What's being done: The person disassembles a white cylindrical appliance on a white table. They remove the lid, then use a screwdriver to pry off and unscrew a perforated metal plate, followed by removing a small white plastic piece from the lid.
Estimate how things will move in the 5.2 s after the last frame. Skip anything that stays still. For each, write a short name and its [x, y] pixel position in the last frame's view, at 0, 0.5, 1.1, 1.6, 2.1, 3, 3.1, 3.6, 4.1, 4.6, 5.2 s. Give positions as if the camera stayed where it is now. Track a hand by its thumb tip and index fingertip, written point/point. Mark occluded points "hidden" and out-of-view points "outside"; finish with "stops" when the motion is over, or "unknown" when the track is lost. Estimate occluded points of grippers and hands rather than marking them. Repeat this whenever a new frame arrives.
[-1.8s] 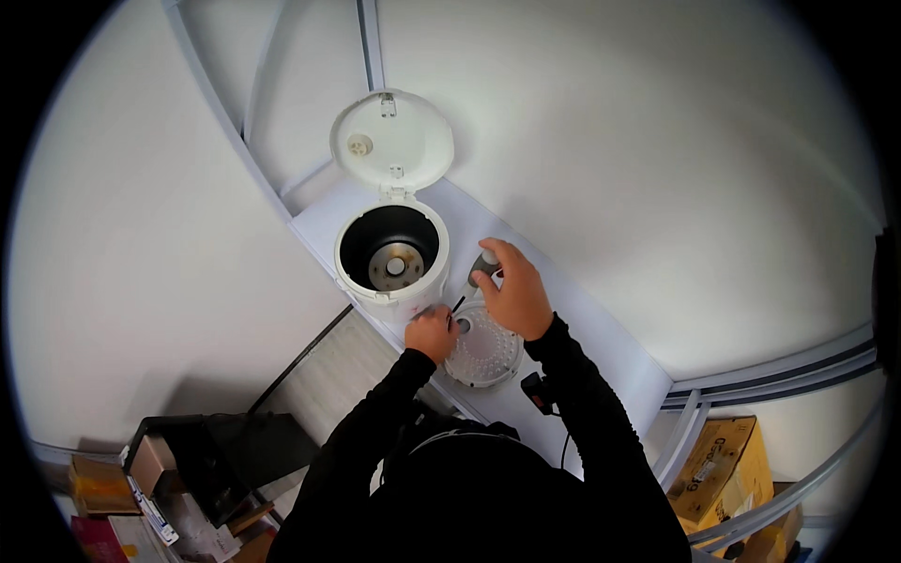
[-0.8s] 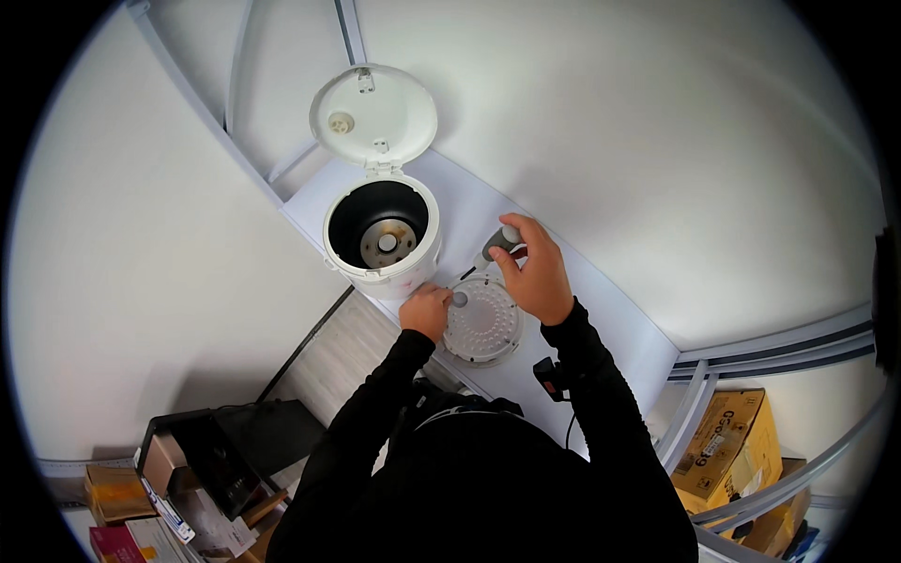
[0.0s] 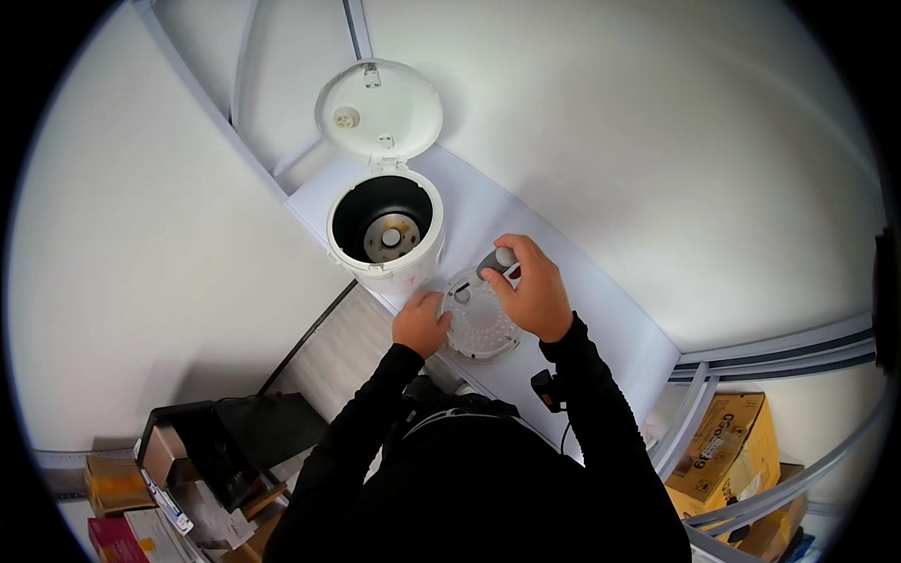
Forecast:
grey-handled screwdriver: [489, 267] [475, 291] [466, 316] [459, 317] [448, 316] [433, 322] [437, 324] [433, 326] hidden hidden [436, 322]
left hand: [449, 316]/[442, 299] [445, 331]/[444, 317] [447, 337]/[447, 320] [448, 337]/[450, 322] [448, 338]/[451, 322] [446, 330]/[449, 320] stops
right hand: [490, 272]/[499, 244] [470, 300]/[483, 277] [457, 319]/[478, 299] [449, 320]/[471, 301] [444, 322]/[455, 300] [435, 315]/[452, 303] [445, 319]/[462, 308] [434, 318]/[446, 301] [431, 312]/[445, 298] [436, 318]/[451, 298] [442, 312]/[453, 298]

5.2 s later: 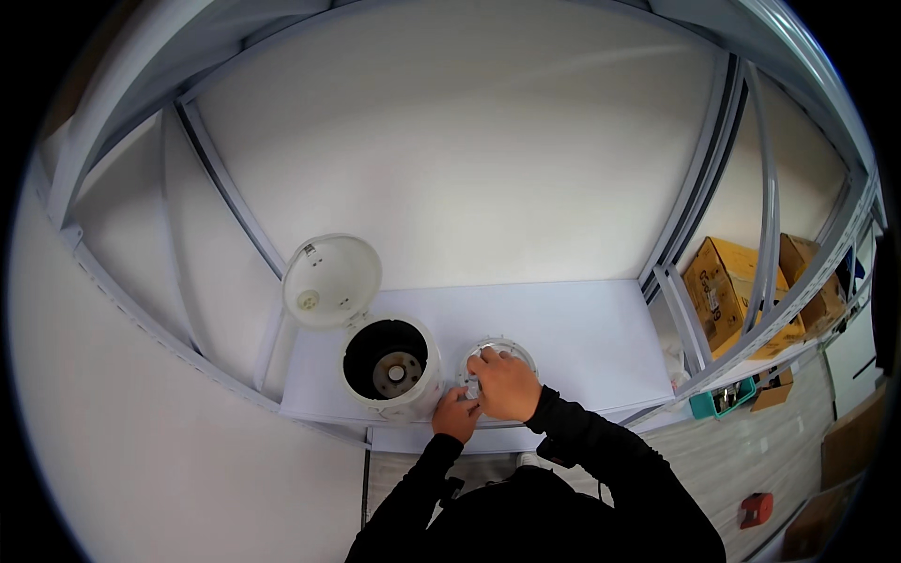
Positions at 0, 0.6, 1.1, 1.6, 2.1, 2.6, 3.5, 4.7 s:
grey-handled screwdriver: [479, 397] [483, 394] [491, 375] [513, 360] [519, 368] [521, 382] [541, 385] [530, 392]
left hand: [478, 409]/[478, 402] [480, 411]/[478, 403] [479, 409]/[476, 401] [482, 402]/[479, 398] [478, 401]/[477, 398] [484, 404]/[483, 401] [514, 410]/[511, 405] [515, 409]/[512, 406]
right hand: [477, 388]/[477, 372] [479, 384]/[483, 370] [486, 373]/[491, 363] [511, 354]/[517, 346] [516, 361]/[521, 353] [519, 376]/[523, 368] [539, 380]/[544, 373] [531, 380]/[547, 371]

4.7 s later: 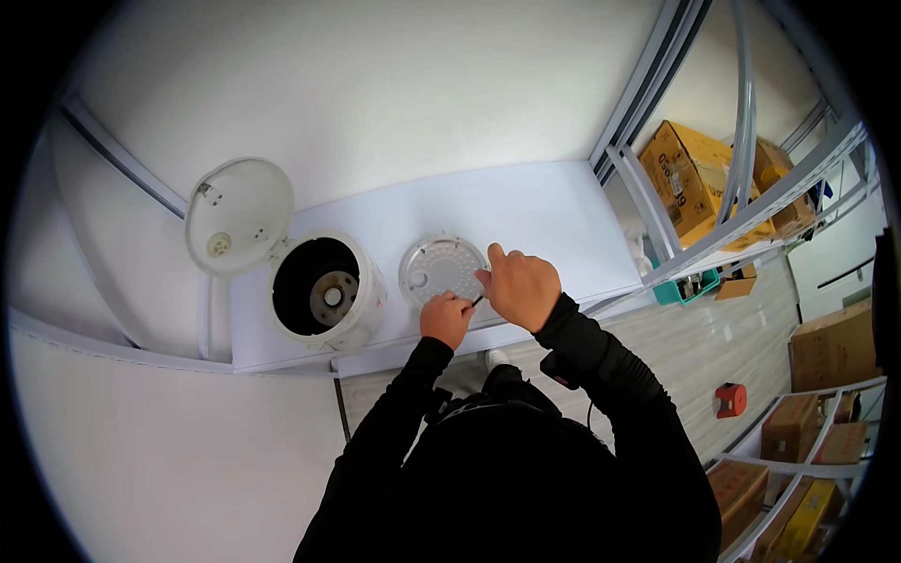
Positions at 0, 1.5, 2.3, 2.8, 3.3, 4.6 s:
left hand: [472, 310]/[468, 308] [468, 309]/[469, 304] [468, 308]/[468, 304] [459, 314]/[445, 294] [458, 315]/[442, 303] [470, 308]/[468, 305]
right hand: [483, 279]/[500, 267] [468, 291]/[474, 274] [477, 290]/[483, 272] [476, 282]/[484, 269] [475, 282]/[471, 262] [493, 287]/[484, 263]

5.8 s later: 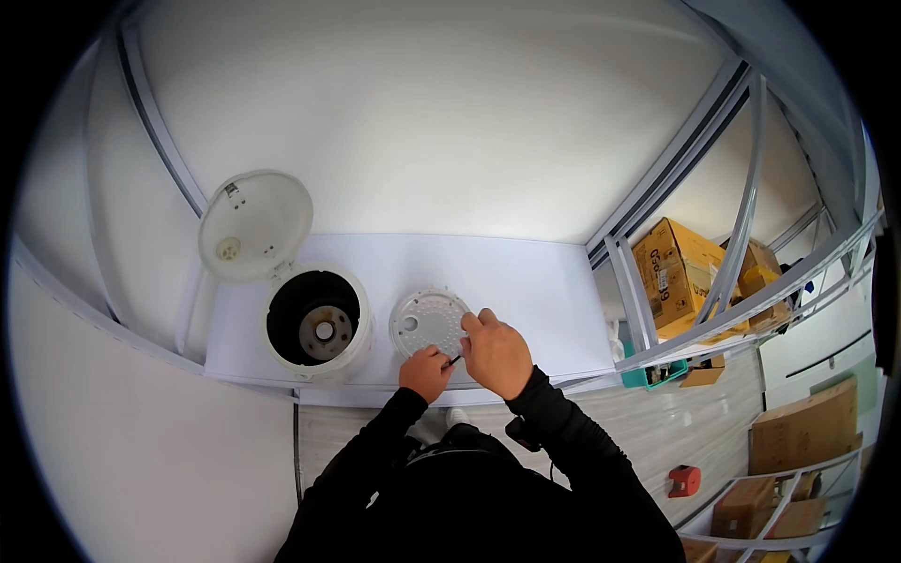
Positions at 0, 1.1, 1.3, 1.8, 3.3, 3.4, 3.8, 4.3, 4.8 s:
grey-handled screwdriver: [463, 352] [466, 346] [470, 342] [513, 317] [576, 301] [579, 300] [600, 308] [583, 308] [500, 309]
left hand: [448, 367]/[444, 367] [449, 367]/[445, 365] [449, 364]/[446, 362] [446, 355]/[445, 351] [437, 352]/[439, 351] [437, 352]/[439, 351] [442, 352]/[443, 353] [439, 356]/[439, 352] [404, 357]/[392, 337]
right hand: [471, 348]/[470, 330] [465, 347]/[466, 333] [470, 341]/[471, 326] [511, 307]/[524, 294] [567, 297]/[572, 277] [569, 297]/[574, 276] [592, 305]/[595, 284] [574, 309]/[576, 290] [486, 319]/[495, 291]

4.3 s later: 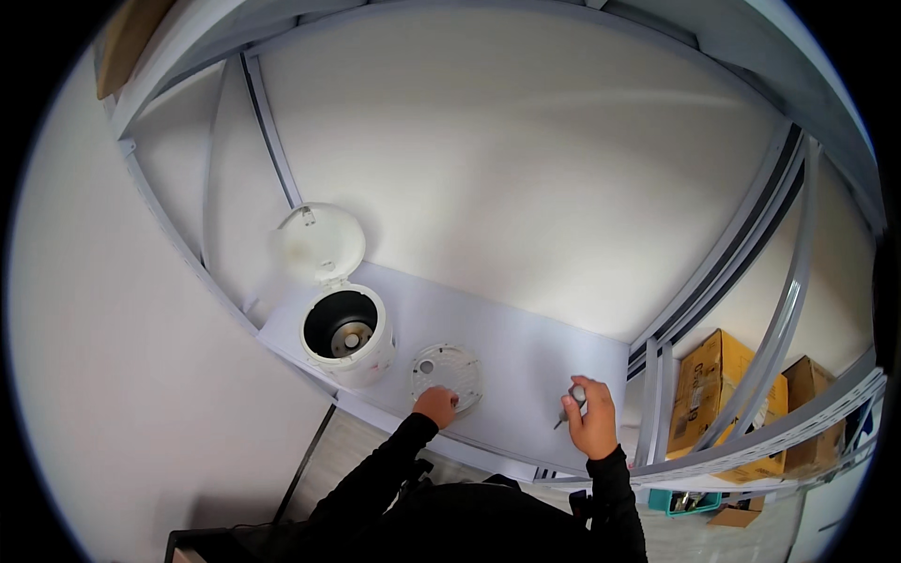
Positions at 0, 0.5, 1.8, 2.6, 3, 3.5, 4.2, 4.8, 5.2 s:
grey-handled screwdriver: [573, 400] [510, 380] [489, 402] [556, 425] [560, 426] [553, 416] [572, 358] [450, 355] [447, 367]
round perforated metal plate: [445, 377] [445, 377] [454, 382] [520, 405] [526, 410] [521, 404] stops
left hand: [450, 405]/[453, 402] [415, 391]/[413, 370] [435, 406]/[423, 381] [497, 428]/[481, 397] [506, 437]/[487, 403] [504, 427]/[482, 399] [457, 362]/[451, 348] [362, 340]/[362, 333] [376, 364]/[378, 358]
right hand: [564, 398]/[572, 380] [497, 386]/[515, 364] [478, 405]/[495, 395] [542, 429]/[559, 417] [548, 431]/[560, 423] [540, 422]/[553, 419] [558, 357]/[567, 340] [452, 380]/[452, 363] [448, 393]/[452, 376]

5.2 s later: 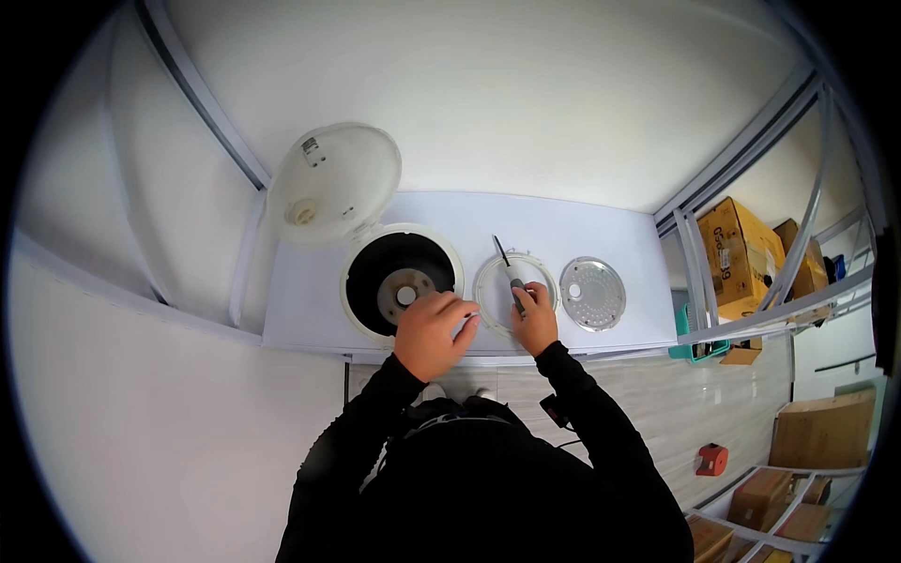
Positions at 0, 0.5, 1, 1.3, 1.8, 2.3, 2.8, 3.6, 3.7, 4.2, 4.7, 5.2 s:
grey-handled screwdriver: [514, 283] [511, 283] [491, 278] stops
white rice cooker with hinged lid: [401, 283] [401, 283] [401, 283] [401, 283] [408, 284] [414, 266] [401, 249] stops
left hand: [473, 319]/[473, 310] [492, 319]/[492, 314] [363, 288]/[351, 275] [340, 277]/[303, 257] [337, 255]/[306, 207] [339, 274]/[309, 228] [303, 292]/[293, 257] [299, 271]/[309, 259] [301, 271]/[307, 259] [302, 271]/[309, 264] [299, 265]/[309, 266] [297, 265]/[309, 267]
right hand: [515, 309]/[515, 290] [502, 314]/[509, 294] [480, 307]/[480, 283] [422, 337]/[418, 309] [399, 359]/[384, 332] [450, 328]/[434, 316] [441, 286]/[430, 262] [323, 274]/[321, 252] stops

